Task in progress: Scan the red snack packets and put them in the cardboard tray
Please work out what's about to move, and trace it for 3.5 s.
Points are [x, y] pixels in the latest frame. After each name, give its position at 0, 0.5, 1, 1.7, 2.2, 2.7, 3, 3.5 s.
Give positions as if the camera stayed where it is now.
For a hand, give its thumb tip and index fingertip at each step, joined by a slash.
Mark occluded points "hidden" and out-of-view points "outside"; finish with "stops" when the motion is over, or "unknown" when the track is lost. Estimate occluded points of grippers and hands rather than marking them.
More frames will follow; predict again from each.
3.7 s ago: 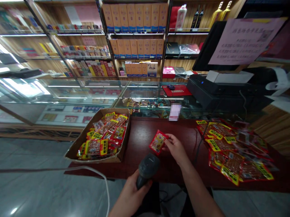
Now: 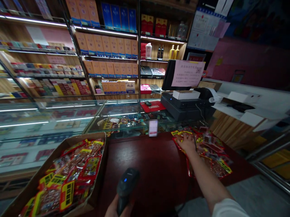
handheld barcode scanner: hidden [134, 196] [131, 192] [134, 193] [136, 194] [135, 193] [129, 196] [127, 197]
long red and yellow snack packet: [179, 139] [170, 147] [162, 153] [155, 162] [151, 162] [149, 163] [135, 160] hidden
right hand: [178, 139]/[185, 134] [169, 146]/[170, 139] [159, 152]/[161, 144] [156, 158]/[156, 147] [155, 162]/[152, 156] [155, 163]/[152, 158] [138, 157]/[137, 151] [160, 143]/[161, 137]

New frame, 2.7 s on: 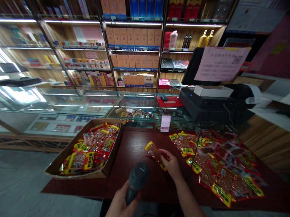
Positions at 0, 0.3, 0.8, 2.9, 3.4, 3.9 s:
handheld barcode scanner: [139, 177] [132, 177] [131, 177] hidden [134, 176] hidden
long red and yellow snack packet: [156, 154] [142, 148] hidden hidden hidden hidden
long red and yellow snack packet: [181, 144] [181, 144] [180, 146] [108, 131] hidden hidden
long red and yellow snack packet: hidden hidden hidden [176, 152] [173, 149] [162, 150]
left hand: [142, 193]/[141, 186] [136, 191]/[136, 184] [135, 190]/[134, 182] unknown
right hand: [162, 156]/[159, 151] [145, 147]/[146, 141] [170, 138]/[173, 133] [120, 135]/[125, 122] [175, 152]/[180, 146] [164, 150]/[163, 145]

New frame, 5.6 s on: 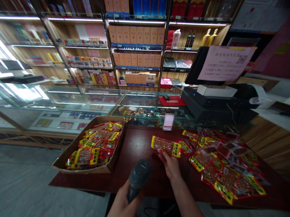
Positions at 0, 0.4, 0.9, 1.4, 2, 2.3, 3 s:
handheld barcode scanner: hidden [130, 172] [137, 171] [139, 173] [143, 176] [142, 175] [135, 174]
long red and yellow snack packet: [166, 146] [128, 124] [113, 128] stops
small red snack packet: [185, 147] [185, 147] [183, 145] [165, 145] [160, 145] [158, 144] [144, 139]
right hand: [163, 151]/[163, 149] [128, 131]/[128, 129] [181, 146]/[185, 142] [167, 143]/[167, 142] [162, 144]/[163, 142] [160, 143]/[161, 141] [146, 135]/[148, 135]

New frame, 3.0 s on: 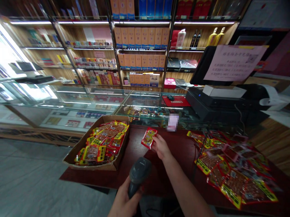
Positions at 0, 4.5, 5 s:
handheld barcode scanner: [140, 171] [195, 191] [165, 182]
left hand: [146, 185]/[143, 182] [190, 209]/[182, 189] [160, 207]/[163, 194]

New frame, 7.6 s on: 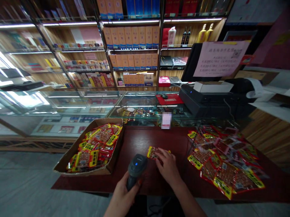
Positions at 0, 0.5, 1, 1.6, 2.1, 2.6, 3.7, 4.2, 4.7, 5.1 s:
handheld barcode scanner: [137, 166] hidden hidden [144, 174] [131, 172] [139, 164] [138, 168] [140, 167] [141, 170] [142, 170]
short red and yellow snack packet: [156, 153] [157, 153] [158, 153] [158, 153] [118, 123] hidden hidden hidden hidden hidden
long red and yellow snack packet: [199, 159] [199, 159] [199, 159] [199, 159] [199, 159] [199, 159] [160, 158] [155, 153] stops
right hand: [157, 158]/[155, 152] [161, 159]/[162, 152] [162, 160]/[163, 152] [162, 159]/[164, 151] [120, 132]/[127, 122] [172, 149]/[178, 141] [165, 156]/[169, 141] [163, 156]/[163, 152] [163, 158]/[161, 152] [162, 157]/[161, 151]

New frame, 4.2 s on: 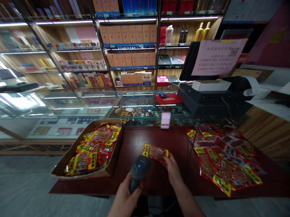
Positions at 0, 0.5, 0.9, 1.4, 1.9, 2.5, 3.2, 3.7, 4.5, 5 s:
handheld barcode scanner: [140, 168] [141, 171] [142, 171] [143, 171] [136, 168] [132, 169] [138, 169] [137, 169] [141, 172] [139, 173]
long red and yellow snack packet: [155, 153] [155, 153] [154, 153] [152, 154] [146, 147] hidden hidden hidden hidden hidden
red snack packet with yellow ends: [194, 135] [194, 135] [194, 135] [194, 135] [194, 135] [194, 135] [161, 143] stops
left hand: [144, 184]/[142, 177] [147, 185]/[144, 187] [147, 186]/[144, 187] [149, 184]/[145, 185] [141, 179]/[138, 182] [137, 181]/[136, 184] [144, 178]/[141, 182] [143, 180]/[141, 183] [145, 185]/[143, 180] [146, 187]/[142, 188]
right hand: [163, 156]/[163, 152] [163, 159]/[161, 152] [162, 158]/[161, 151] [161, 160]/[160, 152] [153, 152]/[153, 145] [164, 137]/[170, 131] [158, 152]/[160, 144] [166, 149]/[165, 138] [166, 161]/[165, 159] [167, 161]/[167, 158]

